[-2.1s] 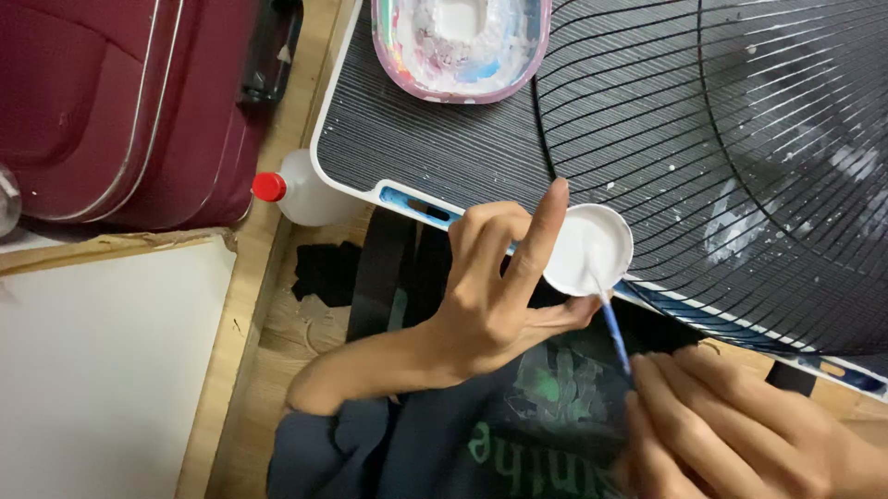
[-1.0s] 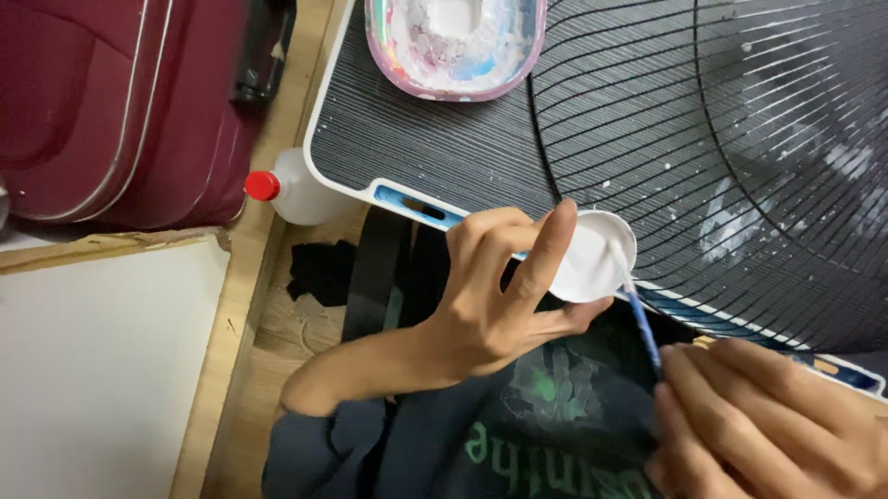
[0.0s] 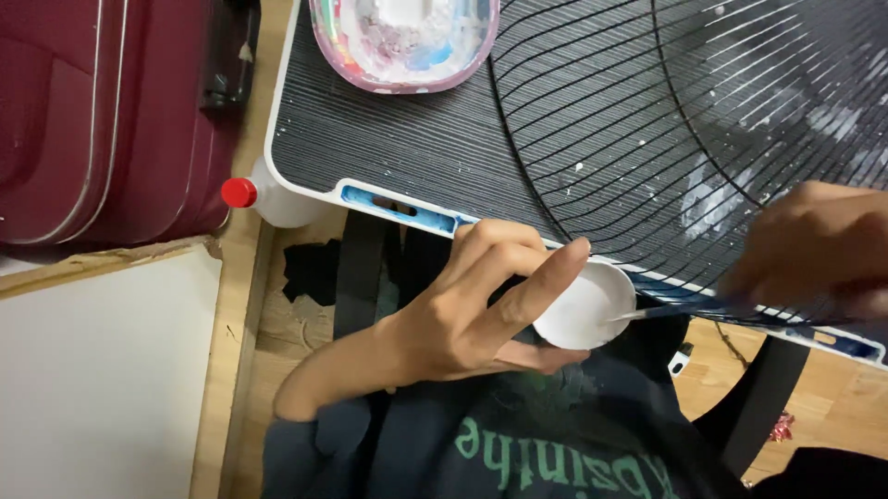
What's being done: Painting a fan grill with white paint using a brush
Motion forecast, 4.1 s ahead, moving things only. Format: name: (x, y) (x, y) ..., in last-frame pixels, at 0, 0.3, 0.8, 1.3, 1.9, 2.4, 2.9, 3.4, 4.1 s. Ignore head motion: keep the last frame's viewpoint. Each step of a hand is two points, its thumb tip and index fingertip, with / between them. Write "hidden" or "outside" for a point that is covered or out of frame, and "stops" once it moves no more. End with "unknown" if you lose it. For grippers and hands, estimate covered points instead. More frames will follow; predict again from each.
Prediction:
small white paint cup: (587, 304) (584, 298) (583, 300) (586, 296) (591, 299) (582, 322) (627, 288) (591, 275) (489, 185)
blue paintbrush: (701, 306) (699, 293) (696, 284) (719, 302) (715, 342) (773, 310) (848, 268) (800, 262) (634, 196)
left hand: (595, 339)/(573, 253) (600, 335)/(571, 244) (595, 337)/(576, 241) (598, 331)/(581, 241) (590, 340)/(582, 242) (528, 363)/(507, 259) (604, 318)/(598, 203) (586, 306)/(561, 206) (515, 225)/(395, 96)
right hand: (830, 296)/(747, 293) (801, 287)/(735, 289) (830, 300)/(751, 288) (797, 323)/(758, 315) (812, 357)/(759, 366) (518, 382)/(522, 406) (799, 266)/(799, 271) (757, 268)/(705, 270) (696, 209)/(640, 206)

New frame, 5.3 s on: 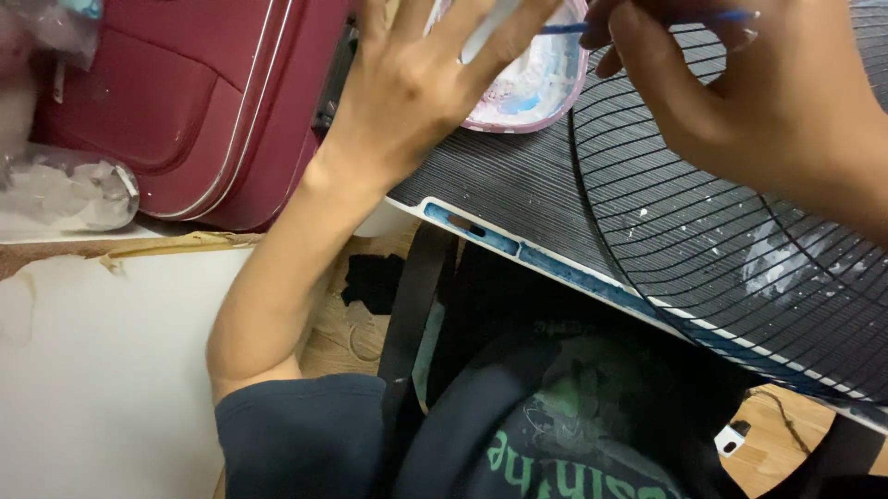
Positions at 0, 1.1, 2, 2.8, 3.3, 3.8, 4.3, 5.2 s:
small white paint cup: (488, 25) (522, 21) (528, 23) (525, 24) (523, 28) stops
blue paintbrush: (610, 25) (563, 82) (548, 105) (550, 107) (561, 99) (539, 116) (532, 121) (551, 115)
left hand: (497, 4)/outside (535, 48)/(556, 37) (541, 54)/(568, 63) (538, 49)/(566, 58) (532, 48)/(564, 55) (521, 50)/(567, 53) (505, 42)/(571, 50) (504, 48)/(569, 62)
right hand: (622, 9)/(605, 23) (580, 104)/(582, 97) (568, 139)/(565, 129) (562, 139)/(560, 129) (575, 131)/(573, 120) (559, 147)/(553, 140) (558, 147)/(546, 146) (574, 142)/(561, 143)

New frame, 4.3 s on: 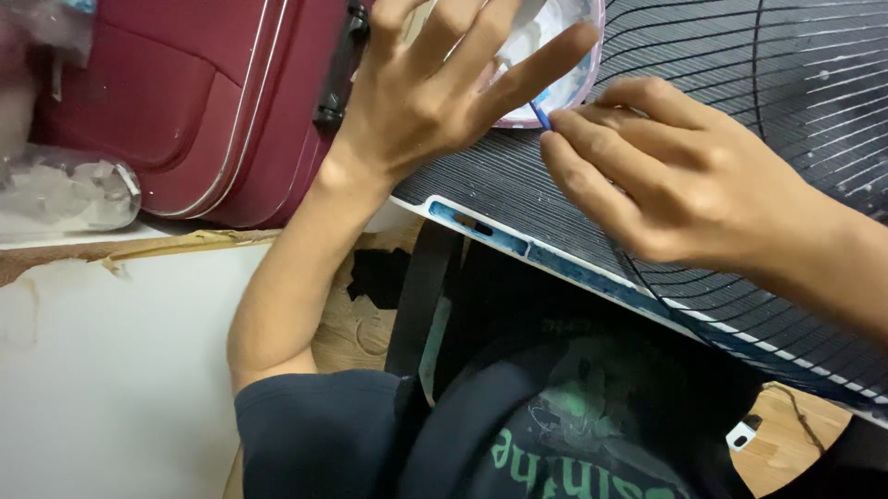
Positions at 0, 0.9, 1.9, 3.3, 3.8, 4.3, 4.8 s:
small white paint cup: (526, 14) (526, 19) (534, 17) hidden hidden (522, 33) (526, 29)
blue paintbrush: (541, 116) (562, 109) (550, 120) (553, 73) (539, 87) (531, 131) (539, 131)
left hand: (512, 30)/(584, 38) (512, 36)/(582, 52) (537, 45)/(587, 56) (587, 87)/(583, 67) (592, 115)/(561, 50) (523, 62)/(538, 52) (511, 53)/(517, 51)
right hand: (570, 145)/(557, 143) (586, 138)/(573, 139) (578, 143)/(565, 140) (581, 137)/(576, 133) (576, 142)/(570, 139) (573, 182)/(549, 161) (593, 182)/(564, 161)

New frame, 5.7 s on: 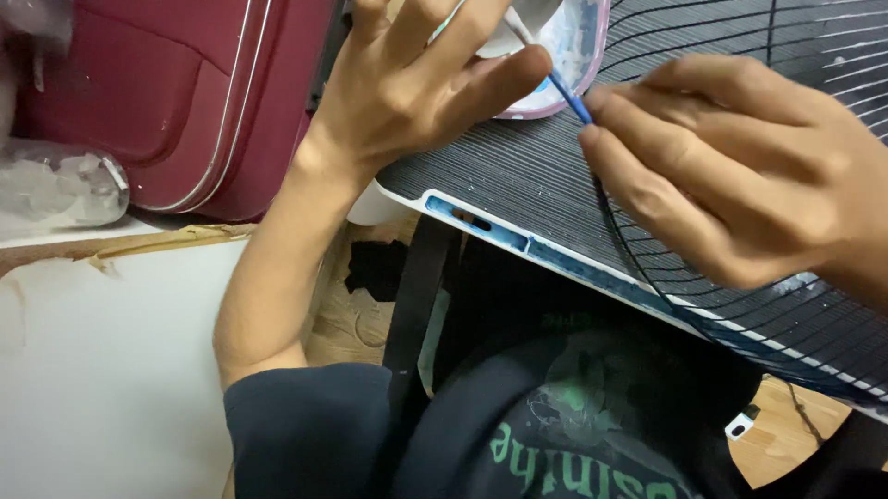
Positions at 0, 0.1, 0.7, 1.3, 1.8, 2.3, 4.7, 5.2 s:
small white paint cup: (524, 21) (529, 18) (528, 18) (548, 9) (542, 9) hidden hidden hidden
blue paintbrush: (570, 97) (568, 97) (580, 98) (555, 80) (568, 84) (555, 79) (599, 39) (601, 46)
left hand: (543, 63)/(552, 50) (542, 57)/(552, 50) (557, 78)/(561, 68) (577, 96)/(565, 72) (581, 102)/(560, 54) (566, 90)/(574, 119) unknown
right hand: (602, 159)/(585, 140) (601, 156)/(581, 138) (600, 147)/(588, 132) (600, 159)/(585, 146) (603, 147)/(591, 136) (591, 137)/(584, 131) (606, 37)/(592, 36) (590, 43)/(576, 43)

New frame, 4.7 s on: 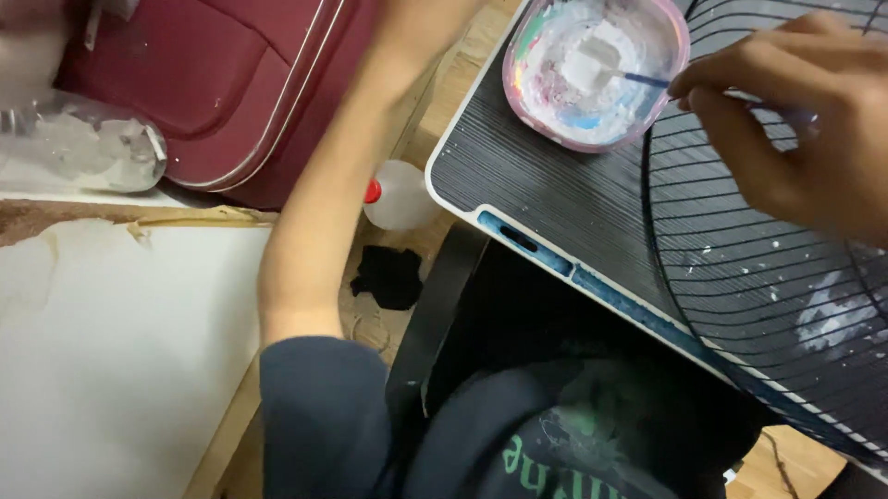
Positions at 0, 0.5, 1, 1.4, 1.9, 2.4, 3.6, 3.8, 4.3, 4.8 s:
blue paintbrush: (687, 89) (689, 95) (687, 90) (666, 78) (675, 180) (622, 205) (657, 178) (672, 140) (635, 131) (643, 163)
pink paint-stained container: (595, 64) (595, 64) (595, 64) (584, 74) (560, 160) (566, 177) (580, 175) stops
right hand: (695, 87)/(681, 85) (679, 91)/(665, 89) (671, 82)/(651, 87) (653, 69)/(651, 83) (675, 188)/(658, 183) (640, 220)/(623, 218) (655, 182)/(646, 184) (660, 120)/(659, 140) (600, 111)/(617, 131) (615, 152)/(642, 165)

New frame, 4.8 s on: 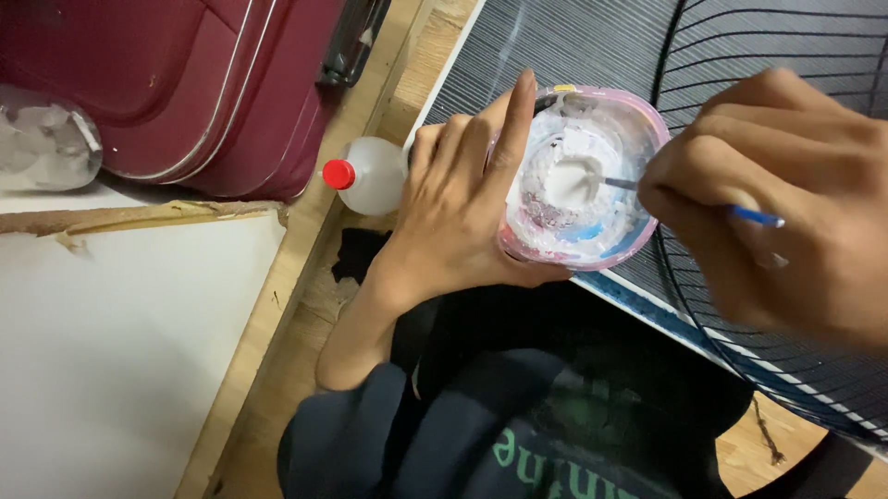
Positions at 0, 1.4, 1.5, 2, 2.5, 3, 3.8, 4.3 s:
blue paintbrush: (673, 198) (676, 199) (672, 185) (675, 222) (670, 200) (664, 223) (663, 230) (685, 214)
right hand: (641, 183)/(670, 200) (646, 166)/(646, 195) (642, 158)/(647, 183) (635, 198)/(651, 222) (642, 169)/(652, 200) (631, 195)/(634, 216) (632, 215)/(634, 225) (652, 181)/(668, 206)

